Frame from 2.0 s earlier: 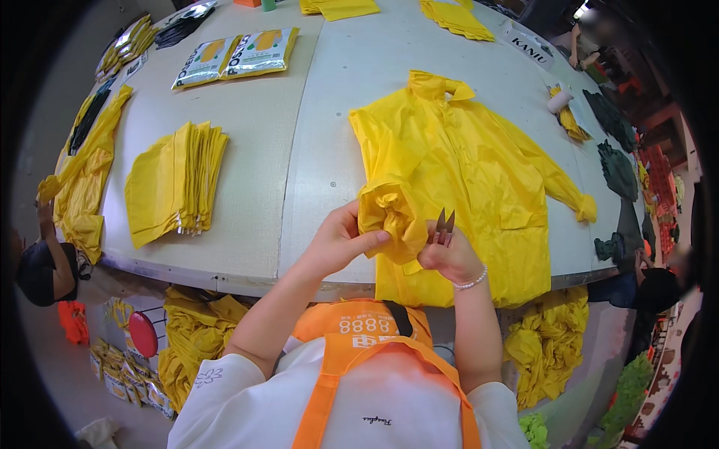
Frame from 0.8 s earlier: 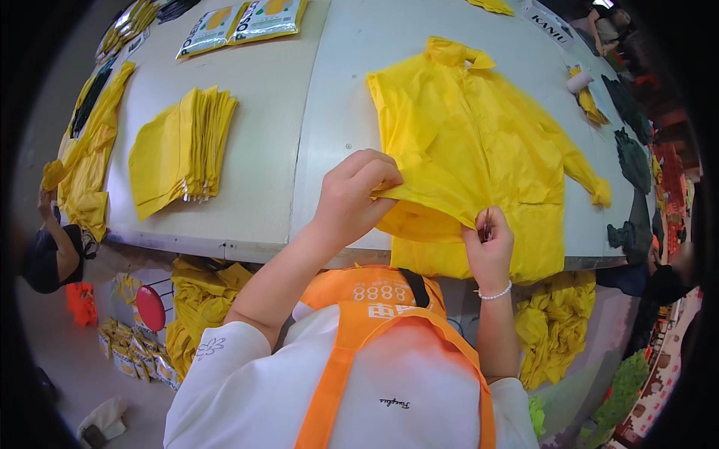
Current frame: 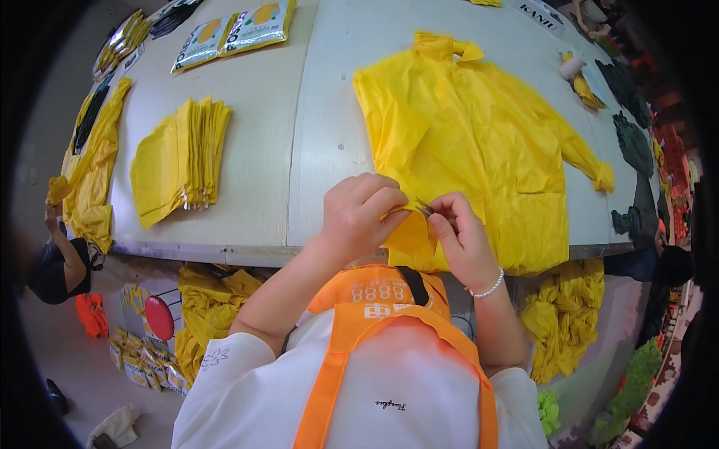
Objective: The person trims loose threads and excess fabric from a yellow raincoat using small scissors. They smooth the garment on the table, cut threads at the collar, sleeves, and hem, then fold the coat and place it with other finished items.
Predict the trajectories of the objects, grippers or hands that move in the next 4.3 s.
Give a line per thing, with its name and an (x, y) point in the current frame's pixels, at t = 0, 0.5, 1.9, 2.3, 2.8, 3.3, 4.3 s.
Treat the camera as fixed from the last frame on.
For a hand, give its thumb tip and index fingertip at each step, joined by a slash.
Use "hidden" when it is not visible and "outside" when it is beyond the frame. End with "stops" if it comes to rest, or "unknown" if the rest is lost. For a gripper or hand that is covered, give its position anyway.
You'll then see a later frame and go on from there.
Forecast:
yellow raincoat: (472, 148) (481, 158) (504, 148) (515, 147) (562, 159) (562, 165) (560, 158)
small thread scissors: (434, 212) (474, 221) (602, 191) (612, 183) (606, 216) (598, 207) (597, 202)
left hand: (398, 208)/(397, 201) (368, 246)/(366, 237) (540, 203)/(541, 177) (573, 219)/(570, 197) (575, 199)/(563, 183) (585, 209)/(584, 182) (587, 211)/(579, 206)
right hand: (431, 217)/(434, 213) (456, 218)/(463, 213) (603, 181)/(603, 184) (607, 173)/(605, 174) (595, 214)/(599, 202) (591, 211)/(587, 204) (593, 201)/(592, 199)

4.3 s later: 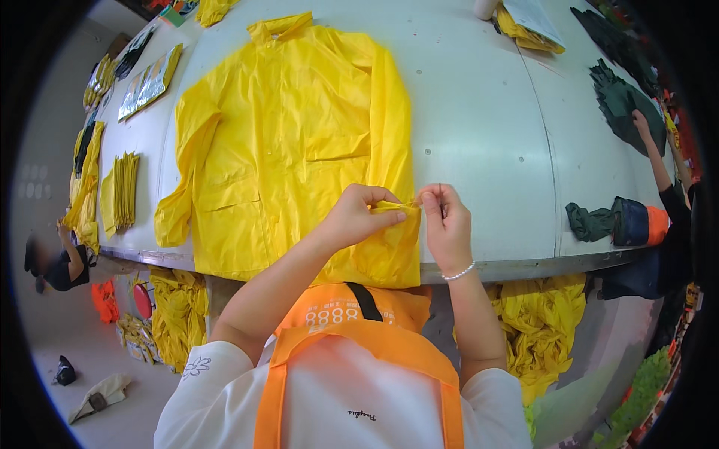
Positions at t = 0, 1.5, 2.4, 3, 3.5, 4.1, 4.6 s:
small thread scissors: (440, 199) (435, 212) (438, 204) (443, 202) (435, 205) (434, 206) (497, 187)
left hand: (404, 216)/(396, 208) (411, 216)/(406, 210) (413, 214)/(408, 187) (402, 185)/(404, 189) (405, 192)/(405, 198) (409, 200)/(409, 206) (437, 211)/(433, 188)
right hand: (423, 197)/(427, 193) (426, 216)/(430, 209) (416, 207)/(416, 202) (438, 211)/(442, 203) (429, 207)/(437, 197) (427, 212)/(433, 202) (472, 175)/(479, 178)

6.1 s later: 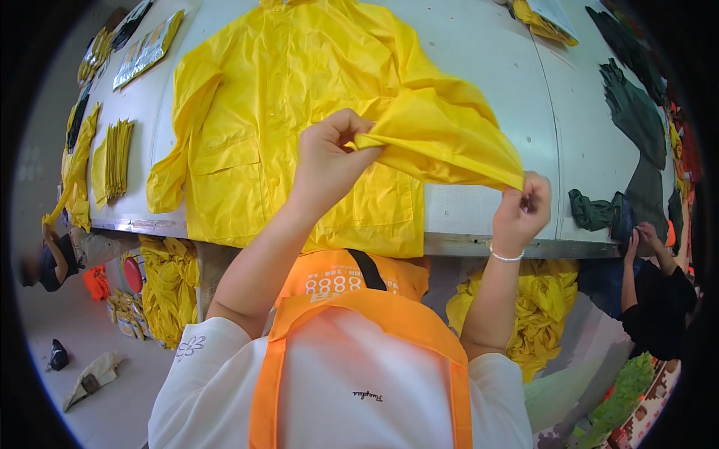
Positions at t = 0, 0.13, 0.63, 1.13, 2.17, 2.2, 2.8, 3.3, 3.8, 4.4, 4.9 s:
yellow raincoat: (298, 114) (299, 115) (304, 120) (302, 121) (308, 119) (309, 119) (321, 113) (283, 99) (245, 156) (179, 356) (291, 400)
small thread scissors: (528, 203) (539, 211) (518, 215) (504, 234) (457, 195) (457, 195) (489, 155) (550, 119) stops
left hand: (380, 140)/(366, 142) (400, 173)/(386, 167) (376, 166)/(365, 163) (406, 187)/(404, 180) (413, 190)/(403, 189) (413, 189)/(404, 189) (420, 210)/(415, 207) (332, 225)/(324, 218) (256, 120)/(264, 99) unknown
right hand: (508, 175)/(515, 192) (524, 179)/(528, 199) (495, 193)/(506, 211) (479, 217)/(492, 232) (447, 204)/(452, 197) (447, 204)/(452, 197) (475, 159)/(479, 155) (489, 85)/(499, 77) (300, 174)/(296, 155) (263, 246)/(263, 242) (607, 418)/(611, 408)

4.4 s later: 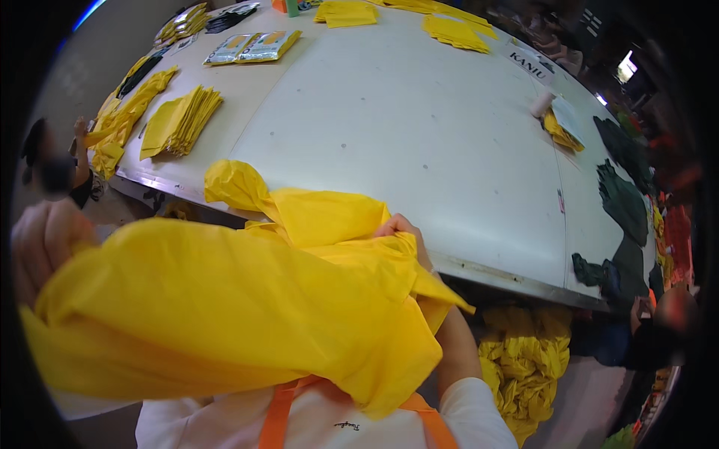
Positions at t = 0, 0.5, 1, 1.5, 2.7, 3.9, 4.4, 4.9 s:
yellow raincoat: (292, 297) (422, 360) (361, 132) (357, 177) (315, 136) (401, 169) (409, 177) (427, 161)
right hand: (381, 235)/(384, 231) (639, 368)/(638, 363) outside (411, 192)/(415, 170) (381, 165)/(379, 147) (547, 271)/(542, 290) (533, 281)/(529, 291) (589, 173)/(586, 187)

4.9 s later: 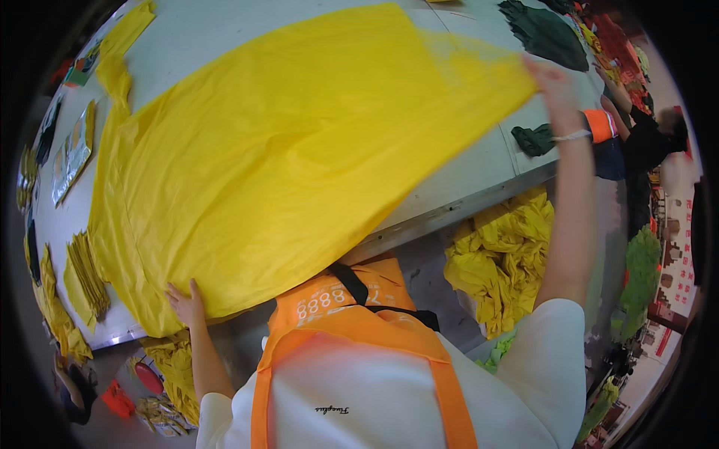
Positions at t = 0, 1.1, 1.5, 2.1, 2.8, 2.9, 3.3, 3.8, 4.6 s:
yellow raincoat: (275, 163) (229, 192) (226, 186) (219, 210) (195, 204) (195, 189) (200, 180) (193, 183) (182, 197)
left hand: (189, 283)/(168, 283) (178, 313)/(163, 313) (171, 312)/(171, 321) (171, 331)/(173, 328) (112, 312)/(108, 304) (96, 279)/(94, 272) (140, 288)/(130, 286) (137, 267)/(136, 273) (137, 264)/(134, 269)
right hand: (523, 59)/(521, 74) (443, 218)/(439, 188) (462, 223)/(442, 199) (465, 217)/(454, 209) (486, 132)/(493, 135) (475, 87)/(477, 89) (346, 172)/(332, 146) (319, 196)/(310, 178) (239, 257)/(241, 254)

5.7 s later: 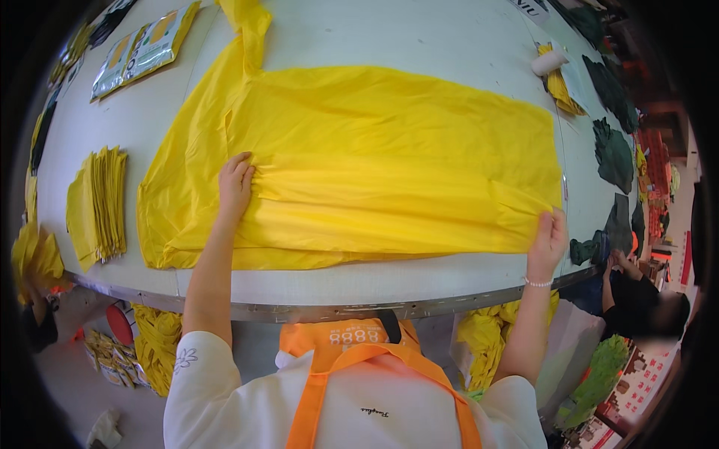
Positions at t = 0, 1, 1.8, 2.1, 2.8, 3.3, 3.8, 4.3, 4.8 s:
yellow raincoat: (359, 168) (305, 185) (337, 184) (344, 219) (401, 233) (409, 231) (330, 243) (244, 240) (228, 250)
left hand: (252, 169)/(251, 164) (192, 250)/(175, 232) (202, 110)/(188, 113) (153, 238)/(148, 228) (177, 272)/(177, 257) (172, 280)/(165, 266) (190, 281)/(186, 268) (198, 278)/(195, 268) (165, 257)/(160, 249)
right hand: (538, 207)/(535, 206) (428, 217)/(426, 190) (486, 133)/(477, 114) (527, 223)/(521, 203) (547, 217)/(546, 210) (549, 227)/(552, 215) (479, 157)/(477, 146) (181, 127)/(187, 103) (680, 214)/(670, 193)

